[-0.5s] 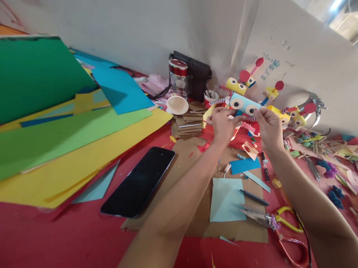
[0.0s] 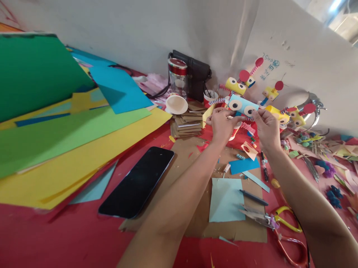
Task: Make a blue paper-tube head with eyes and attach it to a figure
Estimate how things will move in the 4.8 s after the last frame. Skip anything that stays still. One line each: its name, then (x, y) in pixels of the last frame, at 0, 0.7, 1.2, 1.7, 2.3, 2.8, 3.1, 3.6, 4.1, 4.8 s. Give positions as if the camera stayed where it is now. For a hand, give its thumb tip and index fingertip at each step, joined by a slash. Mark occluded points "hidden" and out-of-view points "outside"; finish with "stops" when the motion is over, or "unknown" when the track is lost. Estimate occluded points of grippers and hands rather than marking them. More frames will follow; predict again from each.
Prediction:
light blue paper-tube head with eyes: (243, 107) (243, 108) (244, 107) (245, 104) (235, 100) (233, 100) (241, 102) (242, 108) stops
left hand: (240, 115)/(239, 118) (237, 118)/(239, 120) (240, 120)/(236, 120) (229, 131)/(219, 123) (226, 143)/(221, 138) (230, 131)/(226, 123) (240, 119)/(234, 115) (237, 121)/(236, 119) (237, 120)/(236, 124) (238, 120)/(236, 123)
right hand: (252, 109)/(251, 116) (252, 111)/(250, 119) (253, 113)/(251, 119) (251, 113)/(250, 116) (258, 109)/(259, 106) (236, 95)/(242, 102) (245, 101)/(247, 109) (248, 110)/(248, 118) (246, 115)/(246, 122) (246, 116)/(247, 124)

